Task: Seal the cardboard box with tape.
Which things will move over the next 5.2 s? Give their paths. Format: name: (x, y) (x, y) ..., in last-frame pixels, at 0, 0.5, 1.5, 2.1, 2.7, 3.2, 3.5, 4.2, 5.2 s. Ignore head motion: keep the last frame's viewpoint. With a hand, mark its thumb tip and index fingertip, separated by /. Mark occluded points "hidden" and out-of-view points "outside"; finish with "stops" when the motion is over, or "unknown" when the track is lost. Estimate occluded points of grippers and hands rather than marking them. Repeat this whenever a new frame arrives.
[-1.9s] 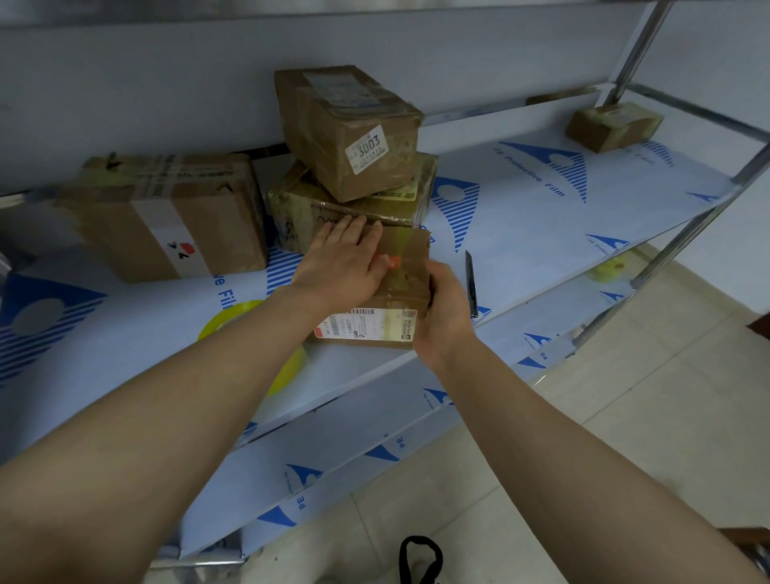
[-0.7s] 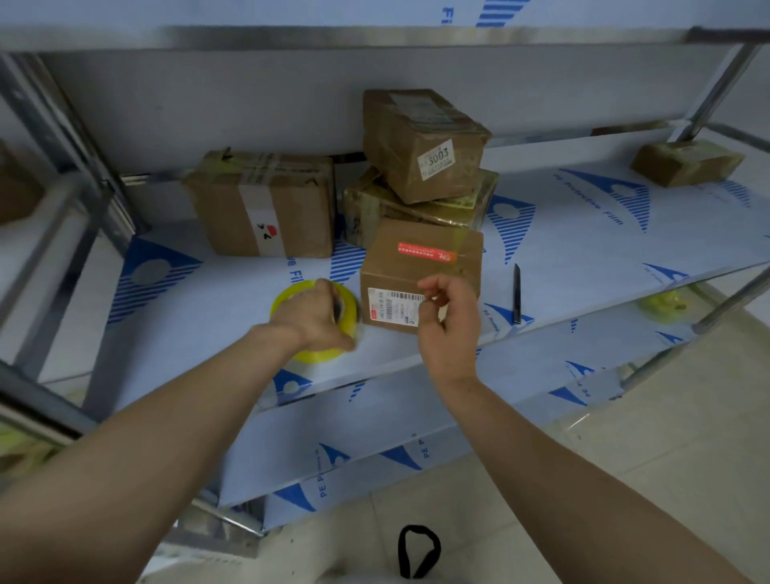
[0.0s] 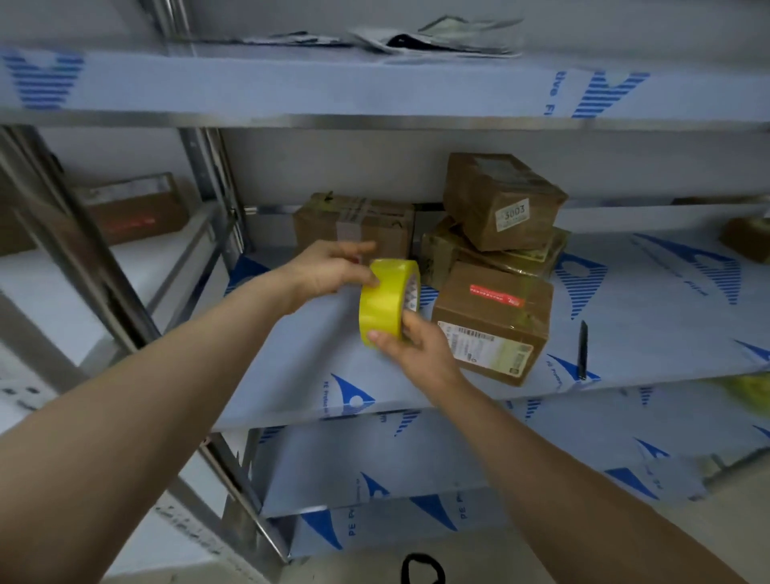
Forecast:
small cardboard box with red sticker and white label: (491, 320) (491, 320) (491, 320) (491, 320) (454, 328) (465, 346) (460, 336) stops
yellow tape roll: (390, 301) (443, 354) (529, 361) (545, 373) (518, 380) (558, 354) (563, 330) (583, 385) (547, 397)
left hand: (378, 280)/(378, 243) (419, 305)/(420, 308) (504, 297)/(499, 301) (524, 299)/(520, 300) (493, 292)/(485, 301) (496, 277)/(491, 287) (505, 260)/(501, 269) (491, 250)/(484, 252) (472, 277)/(473, 278)
right hand: (370, 336)/(371, 319) (431, 346)/(425, 341) (531, 332)/(518, 330) (563, 323)/(541, 333) (527, 320)/(535, 341) (546, 310)/(551, 295) (555, 280)/(566, 267) (574, 309)/(560, 310) (541, 337)/(524, 339)

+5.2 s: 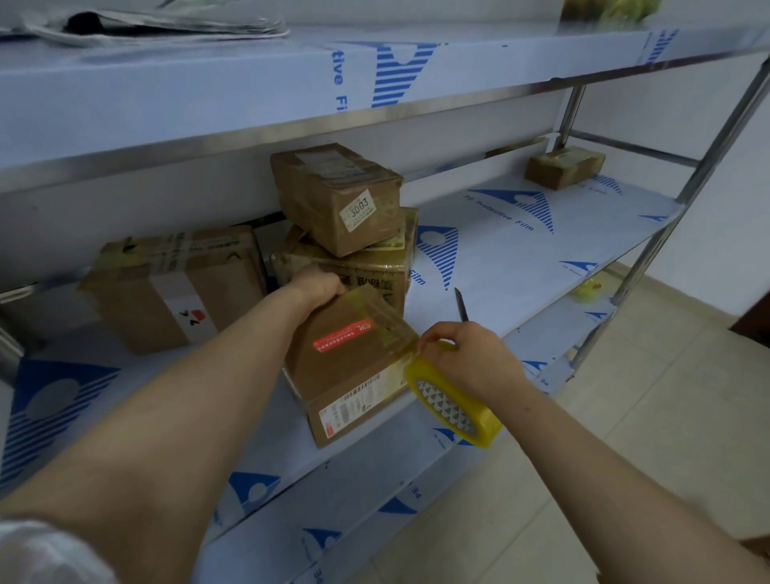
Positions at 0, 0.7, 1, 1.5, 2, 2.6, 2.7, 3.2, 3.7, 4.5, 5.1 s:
small cardboard box with red sticker and white label: (349, 361) (351, 362) (354, 364) (349, 366) (351, 371) (350, 377) (345, 381) (323, 363) (316, 362) (325, 363) (323, 360)
yellow tape roll: (452, 399) (440, 395) (440, 396) (439, 397) (437, 396) (439, 400) (443, 398) (359, 281) (390, 331) (402, 412) (408, 411)
left hand: (340, 291)/(341, 292) (389, 287)/(368, 284) (403, 300)/(358, 272) (423, 319)/(391, 286) (386, 289)/(356, 300) (386, 373)/(366, 285) (383, 363)/(362, 291) (328, 286)/(331, 292) (309, 286)/(315, 288) (352, 277)/(346, 289) (406, 339)/(384, 303)
right hand: (426, 337)/(412, 343) (417, 341)/(408, 346) (418, 340)/(410, 341) (427, 326)/(431, 333) (436, 330)/(429, 328) (428, 336)/(423, 333) (411, 334)/(417, 328) (330, 244)/(337, 253) (361, 261)/(380, 300) (386, 370)/(420, 399) (393, 362)/(418, 395)

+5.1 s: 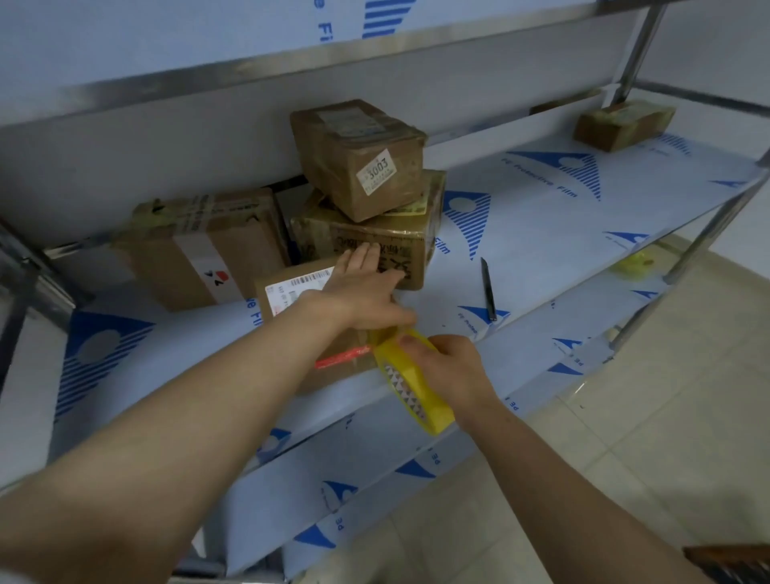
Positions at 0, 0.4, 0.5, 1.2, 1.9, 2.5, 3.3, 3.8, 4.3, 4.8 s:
small cardboard box with red sticker and white label: (331, 325) (332, 333) (332, 333) (325, 334) (328, 354) (339, 368) (336, 366) (338, 364) (322, 356) (329, 360)
yellow tape roll: (414, 380) (409, 385) (409, 383) (409, 382) (421, 318) (380, 297) (424, 421) (420, 423) (423, 425) (415, 424)
left hand: (419, 308)/(400, 271) (398, 266)/(378, 226) (375, 263)/(354, 248) (420, 305)/(397, 248) (355, 296)/(347, 314) (324, 285)/(321, 287) (379, 282)/(364, 262) (396, 272)/(342, 266) (431, 320)/(379, 262) (430, 362)/(396, 282)
right hand: (402, 331)/(425, 365) (395, 338)/(425, 371) (394, 338)/(427, 369) (397, 332)/(420, 364) (404, 313)/(397, 296) (353, 219)/(379, 247) (412, 386)/(433, 417) (393, 376)/(417, 412) (382, 371)/(401, 400) (382, 377)/(405, 402)

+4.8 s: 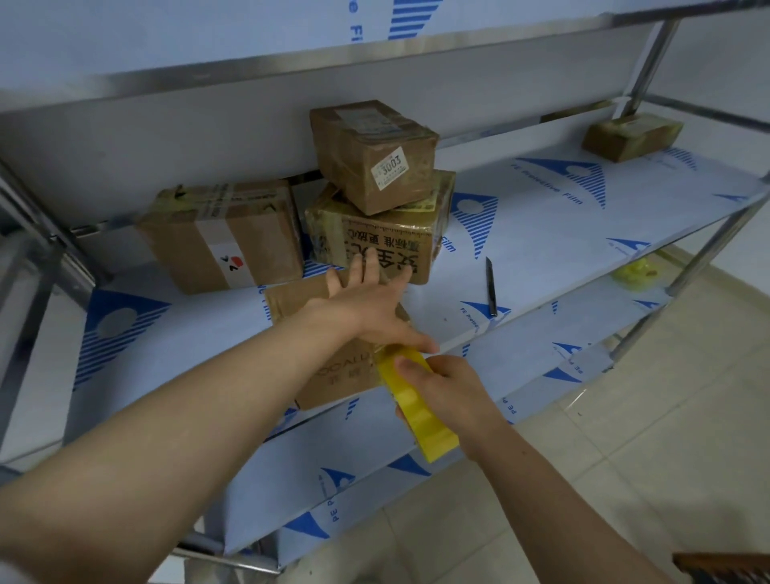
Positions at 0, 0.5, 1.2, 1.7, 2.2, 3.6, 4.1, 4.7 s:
small cardboard box with red sticker and white label: (337, 341) (336, 340) (320, 301) (333, 318) (332, 310) (324, 327) (324, 328) (316, 325)
yellow tape roll: (416, 402) (419, 401) (369, 257) (347, 234) (398, 338) (387, 356) stops
left hand: (433, 346)/(404, 272) (436, 334)/(425, 282) (332, 246)/(338, 246) (315, 240)/(316, 246) (316, 237)/(319, 242) (381, 245)/(347, 246) (359, 237)/(343, 248) (369, 293)/(358, 247)
right hand: (387, 355)/(407, 383) (403, 356)/(406, 384) (347, 203)/(350, 238) (327, 192)/(339, 218) (392, 297)/(393, 326) (389, 327)/(386, 346) stops

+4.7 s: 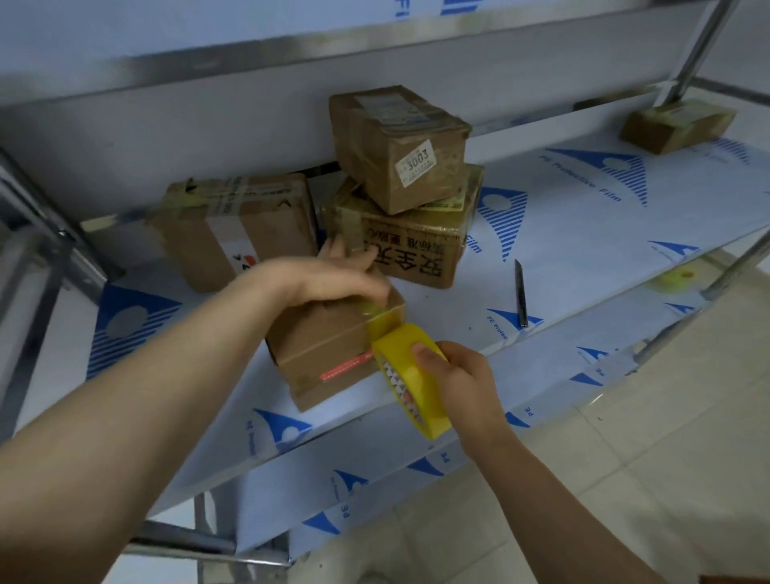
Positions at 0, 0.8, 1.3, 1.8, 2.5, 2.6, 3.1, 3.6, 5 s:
small cardboard box with red sticker and white label: (333, 337) (351, 323) (346, 326) (348, 321) (346, 323) (348, 323) (338, 329) (325, 324) (318, 315)
yellow tape roll: (413, 379) (376, 243) (422, 347) (408, 404) (407, 387) (406, 386) (407, 384) (405, 383) (394, 383)
left hand: (392, 306)/(379, 250) (340, 245)/(342, 256) (339, 245)/(340, 257) (336, 244)/(339, 248) (380, 224)/(363, 233) (380, 213)/(364, 235) (401, 255)/(380, 250) (424, 298)/(387, 264) (408, 275)/(372, 244)
right hand: (413, 346)/(408, 367) (354, 182)/(365, 214) (387, 294)/(402, 329) (405, 369)/(399, 397) (401, 357)/(407, 393) (397, 352)/(413, 394) (400, 348)/(414, 386) (401, 345)/(401, 379) (381, 336)/(384, 380)

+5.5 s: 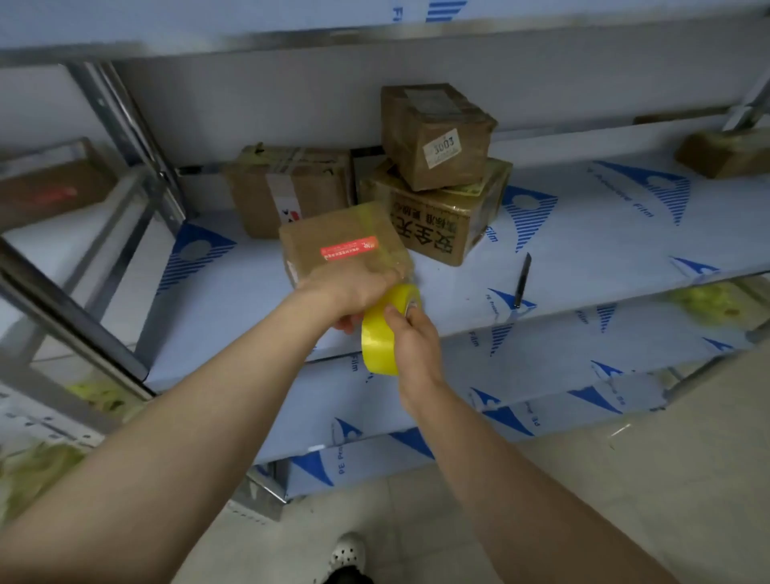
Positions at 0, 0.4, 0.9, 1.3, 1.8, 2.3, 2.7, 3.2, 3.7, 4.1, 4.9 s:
small cardboard box with red sticker and white label: (346, 259) (357, 244) (357, 244) (357, 244) (357, 244) (357, 244) (351, 238) stops
yellow tape roll: (387, 329) (371, 317) (379, 309) (382, 313) (384, 310) (382, 328) (380, 321) (380, 315) (375, 313) (372, 311) (368, 327)
slim dark utility knife: (522, 281) (522, 281) (524, 273) (510, 277) (400, 232) (396, 239) (395, 218) (412, 265) (452, 285) (451, 281) hidden
left hand: (400, 266)/(371, 303) (382, 271)/(393, 286) (397, 261)/(395, 269) (397, 261)/(393, 266) (400, 261)/(402, 267) (383, 283)/(384, 282) (381, 273)/(380, 277) (383, 268)/(383, 276) (380, 264)/(382, 272) (379, 261)/(377, 268) (380, 273)/(376, 273)
right hand: (388, 305)/(386, 303) (371, 290)/(372, 319) (515, 290)/(515, 280) (519, 295)/(530, 283) (379, 257)/(386, 247) (381, 252)/(401, 261) (408, 217)/(400, 229) (437, 253)/(430, 257) (464, 279)/(468, 286) (467, 287)/(462, 282) (382, 249)/(373, 220)

